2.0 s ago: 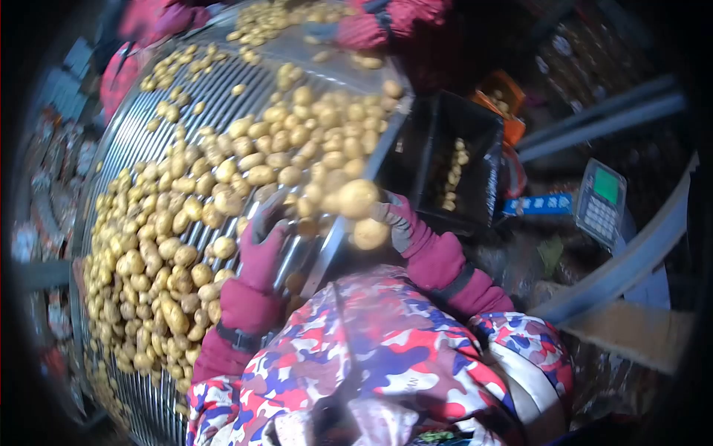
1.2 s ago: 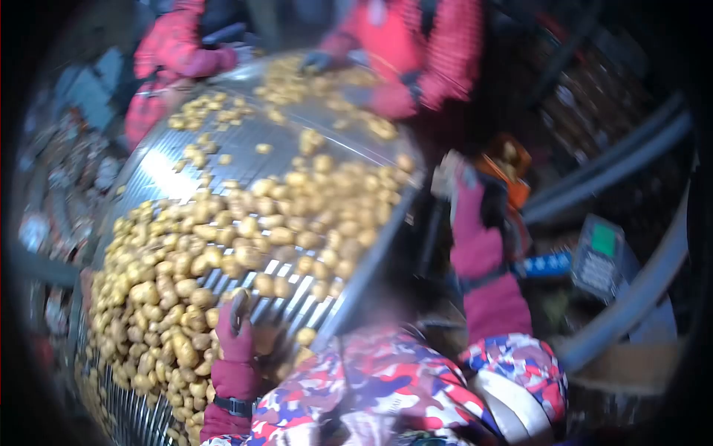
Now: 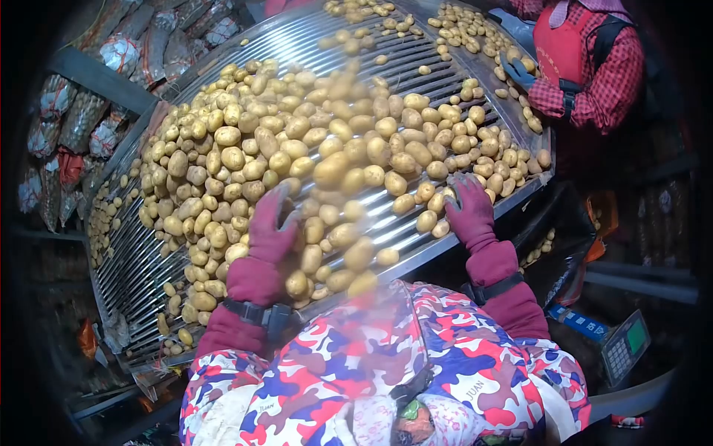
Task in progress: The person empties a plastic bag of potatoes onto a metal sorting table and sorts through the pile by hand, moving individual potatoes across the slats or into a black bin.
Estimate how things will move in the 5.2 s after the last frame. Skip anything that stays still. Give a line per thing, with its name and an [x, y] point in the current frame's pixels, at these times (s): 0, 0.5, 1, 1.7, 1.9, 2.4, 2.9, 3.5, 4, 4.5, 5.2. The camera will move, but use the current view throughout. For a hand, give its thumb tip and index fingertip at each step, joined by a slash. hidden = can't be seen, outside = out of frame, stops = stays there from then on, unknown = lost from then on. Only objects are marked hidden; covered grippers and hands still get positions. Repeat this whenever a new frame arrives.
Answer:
large oval potato: [331, 169] [341, 165] [379, 181] [413, 213] [410, 213] [417, 216] [422, 229] [473, 251] [521, 275] [515, 267] [529, 283]
round yellow potato: hidden hidden hidden [275, 246] [283, 241] [387, 204] [401, 213] [449, 230] [517, 253] [510, 247] [528, 264]
left hand: [298, 216]/[288, 187] [346, 182]/[334, 154] [357, 168]/[391, 169] [279, 254]/[265, 224] [300, 252]/[287, 220] [382, 216]/[387, 186] [395, 233]/[392, 196] [378, 204]/[383, 175] [360, 197]/[353, 162] [361, 198]/[356, 162] [354, 194]/[353, 162]
right hand: [447, 202]/[455, 179] [447, 201]/[454, 179] [446, 197]/[453, 174] [431, 187]/[403, 185] [424, 187]/[398, 185] [421, 193]/[404, 184] [417, 203]/[398, 189] [469, 220]/[453, 205] [544, 262]/[533, 248] [536, 251]/[524, 238] [550, 275]/[544, 266]

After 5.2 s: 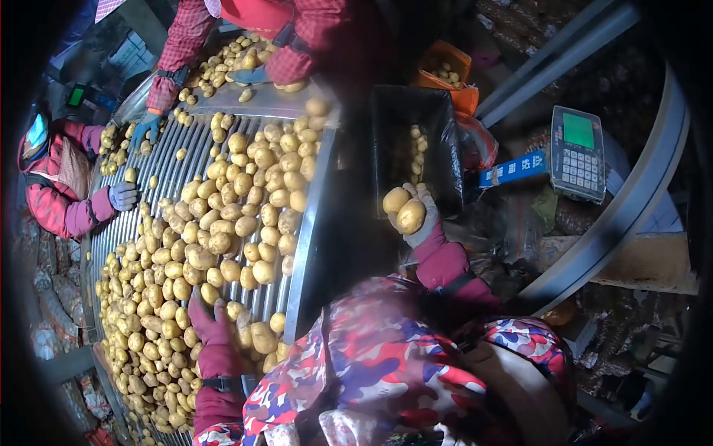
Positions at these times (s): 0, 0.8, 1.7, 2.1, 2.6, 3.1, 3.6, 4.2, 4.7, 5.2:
left hand: [219, 304]/[196, 287] [220, 306]/[195, 289] [221, 304]/[193, 290] [215, 288]/[188, 258] [228, 232]/[221, 203] [198, 344]/[178, 328] [203, 367]/[171, 363] [237, 319]/[216, 294] [238, 333]/[211, 311] [191, 382]/[166, 382]
right hand: [425, 188]/[412, 186] [424, 70]/[422, 66] [286, 203]/[275, 187] [286, 204]/[273, 188] [288, 202]/[274, 186] [289, 200]/[280, 179] [289, 203]/[281, 183] [286, 204]/[278, 183] [283, 206]/[275, 186] [291, 194]/[279, 177]

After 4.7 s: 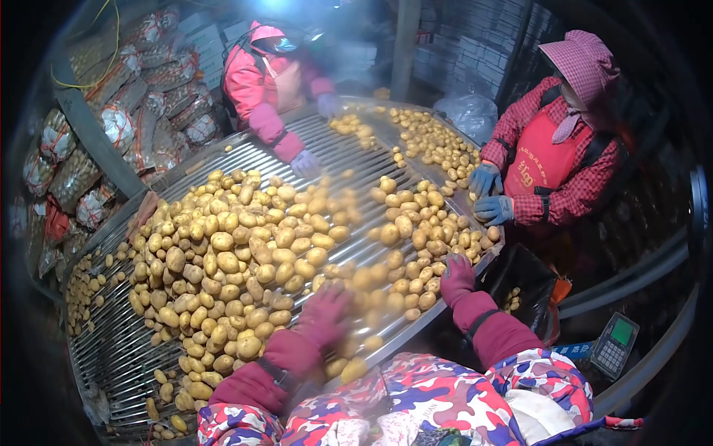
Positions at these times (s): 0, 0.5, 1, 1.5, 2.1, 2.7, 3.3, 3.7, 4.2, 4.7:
handful of potatoes: hidden hidden hidden hidden hidden hidden [380, 233] [377, 256] [480, 316] hidden
left hand: [352, 322]/[351, 292] [236, 315]/[214, 291] [325, 341]/[318, 309] [308, 355]/[305, 320] [307, 288]/[302, 272] [310, 283]/[304, 269] [314, 282]/[307, 271] [312, 282]/[308, 272] [307, 280]/[304, 269] [306, 280]/[303, 270]
right hand: [442, 275]/[446, 259] [444, 272]/[447, 256] [445, 271]/[448, 254] [445, 272]/[448, 255] [398, 272]/[397, 258] [353, 290]/[349, 278] [382, 242]/[384, 223] [373, 255]/[371, 237] [493, 311]/[489, 305] [478, 269]/[479, 259]

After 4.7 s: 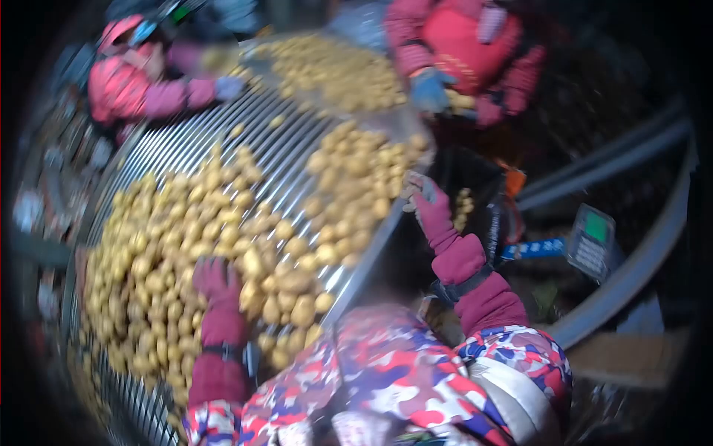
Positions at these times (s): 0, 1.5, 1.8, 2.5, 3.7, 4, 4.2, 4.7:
left hand: [230, 267]/[222, 259] [232, 265]/[220, 254] [231, 264]/[220, 253] [233, 263]/[221, 251] [234, 261]/[226, 247] [233, 261]/[226, 251] [231, 262]/[216, 246] [266, 212]/[256, 198]
right hand: [411, 190]/[410, 177] [187, 238]/[179, 236] [215, 229]/[207, 226] [222, 183]/[219, 178] [508, 155]/[498, 148] [310, 239]/[303, 217] [277, 285]/[256, 265] [306, 234]/[296, 215]

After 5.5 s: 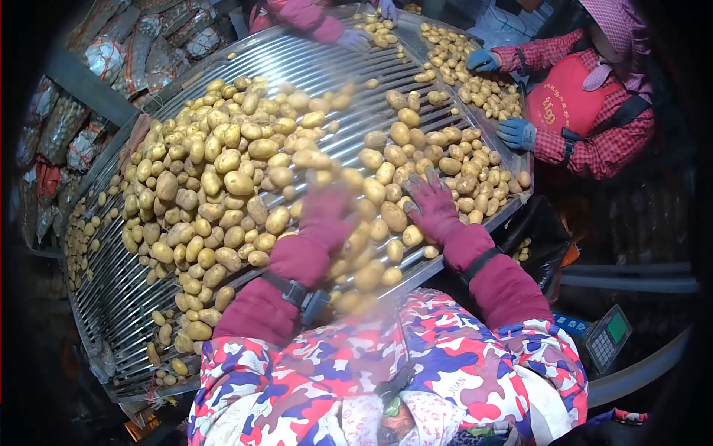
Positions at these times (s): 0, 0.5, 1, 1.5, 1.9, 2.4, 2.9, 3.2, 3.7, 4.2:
small yellow potato: hidden hidden [303, 150] [419, 125] hidden hidden hidden hidden hidden hidden
left hand: [355, 214]/[351, 187] [268, 225]/[267, 202] [266, 221]/[265, 199] [267, 218]/[267, 199] [268, 217]/[267, 197] [267, 218]/[267, 200] [268, 218]/[266, 199] [268, 218]/[267, 201] [290, 209]/[287, 190] [356, 162]/[346, 149]
right hand: [409, 209]/[410, 182] [407, 208]/[408, 184] [316, 172]/[316, 164] [416, 130]/[416, 127] [373, 177]/[378, 154] [361, 198]/[360, 170] [364, 207]/[364, 195] [390, 169]/[389, 156] [381, 159]/[379, 150] [423, 179]/[410, 146]

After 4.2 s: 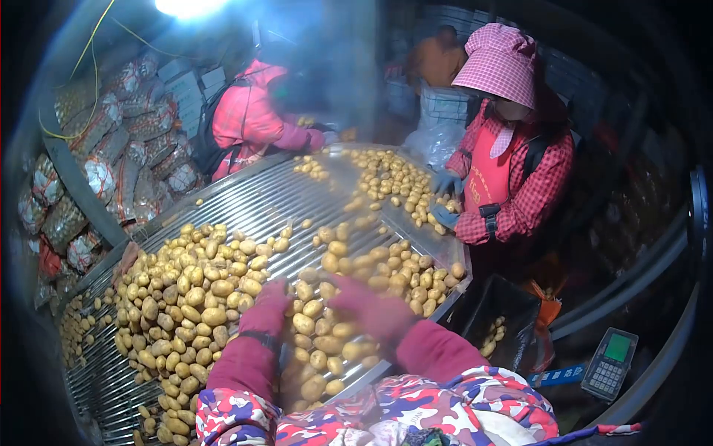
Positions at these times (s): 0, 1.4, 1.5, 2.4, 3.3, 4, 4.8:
left hand: [293, 295]/[284, 286] [348, 347]/[361, 325] [337, 354]/[344, 331] [345, 330]/[354, 292] [269, 339]/[254, 314] [296, 326]/[272, 290] [286, 325]/[267, 290]
right hand: [330, 303]/[320, 278] [572, 282]/[570, 276] [564, 276]/[561, 270] [406, 313]/[410, 297] [380, 284]/[381, 271] [323, 354]/[310, 338] [526, 269]/[537, 249]

